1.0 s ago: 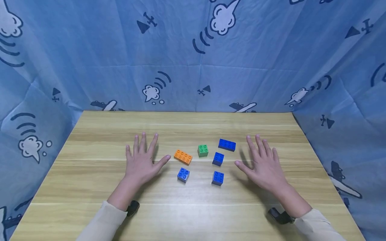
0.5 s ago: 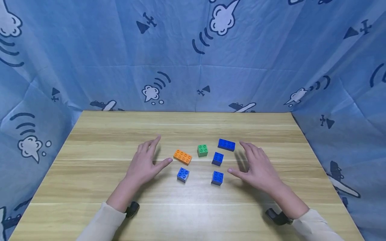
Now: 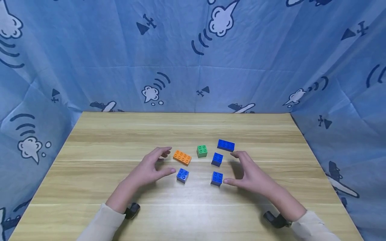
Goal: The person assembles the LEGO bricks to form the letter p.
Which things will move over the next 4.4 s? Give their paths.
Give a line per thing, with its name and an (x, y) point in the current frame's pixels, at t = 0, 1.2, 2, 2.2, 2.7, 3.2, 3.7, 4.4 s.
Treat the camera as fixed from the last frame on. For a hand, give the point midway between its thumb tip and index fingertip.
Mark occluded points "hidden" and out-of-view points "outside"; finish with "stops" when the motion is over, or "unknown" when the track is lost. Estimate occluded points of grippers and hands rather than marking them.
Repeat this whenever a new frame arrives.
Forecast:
blue 2x2 LEGO brick: (217, 179) (217, 178) (216, 178) (215, 176) (204, 170) (194, 170) (189, 172) (188, 171)
left hand: (180, 158) (192, 176) (194, 177) (194, 176) (195, 176) stops
right hand: (234, 165) (219, 179) (218, 179) (216, 178) (206, 171) (196, 172) (192, 172) (191, 172)

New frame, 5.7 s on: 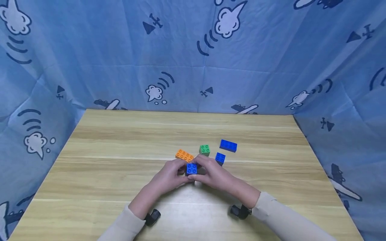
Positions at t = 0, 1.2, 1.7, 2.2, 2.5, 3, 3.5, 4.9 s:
orange 2x4 LEGO brick: (185, 156) (185, 156) (185, 156) (184, 156) (184, 155) (184, 155) (184, 156) (199, 159)
right hand: (194, 172) (195, 152) (190, 154) (189, 155) (189, 155) (189, 155) (189, 156) (202, 161)

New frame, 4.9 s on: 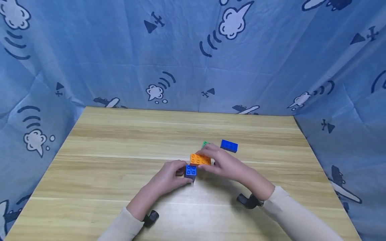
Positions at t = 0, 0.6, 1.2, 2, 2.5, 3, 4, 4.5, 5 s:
orange 2x4 LEGO brick: (200, 160) (198, 166) stops
right hand: (203, 162) (201, 169) (199, 170) stops

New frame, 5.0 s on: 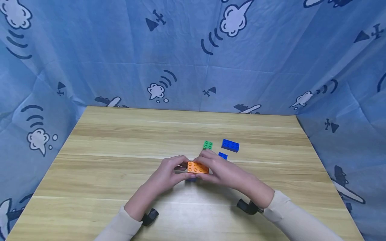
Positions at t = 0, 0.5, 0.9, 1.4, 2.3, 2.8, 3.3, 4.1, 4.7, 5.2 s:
blue 2x2 LEGO brick: (223, 157) (223, 157) (223, 157) (223, 157) (223, 157) (222, 158) (222, 159) (220, 156) (215, 153) (207, 155)
right hand: (201, 171) (202, 171) (202, 171) (202, 171) (227, 155) (226, 158) (226, 160) (224, 157) (218, 154) (210, 157)

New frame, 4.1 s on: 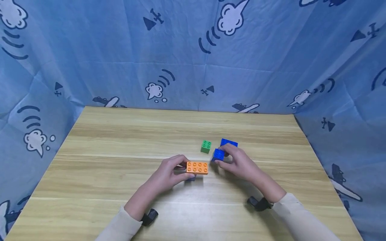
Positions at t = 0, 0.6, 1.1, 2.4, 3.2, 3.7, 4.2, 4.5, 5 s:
blue 2x2 LEGO brick: (218, 155) (213, 152) (205, 154) (192, 161) stops
right hand: (222, 157) (217, 153) (209, 156) (196, 164) (196, 165) stops

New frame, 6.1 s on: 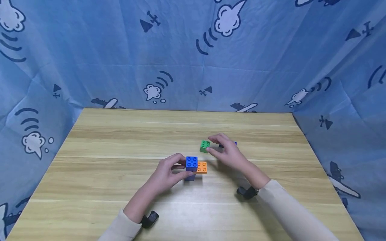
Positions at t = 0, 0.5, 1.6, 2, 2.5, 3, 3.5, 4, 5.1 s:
green 2x2 LEGO brick: (205, 146) (205, 145) (207, 148) (209, 149) (211, 151) (212, 153) (213, 156) (211, 160) (209, 165)
right hand: (214, 144) (211, 144) (211, 148) (212, 150) (215, 153) (214, 155) (215, 157) (213, 161) (211, 167)

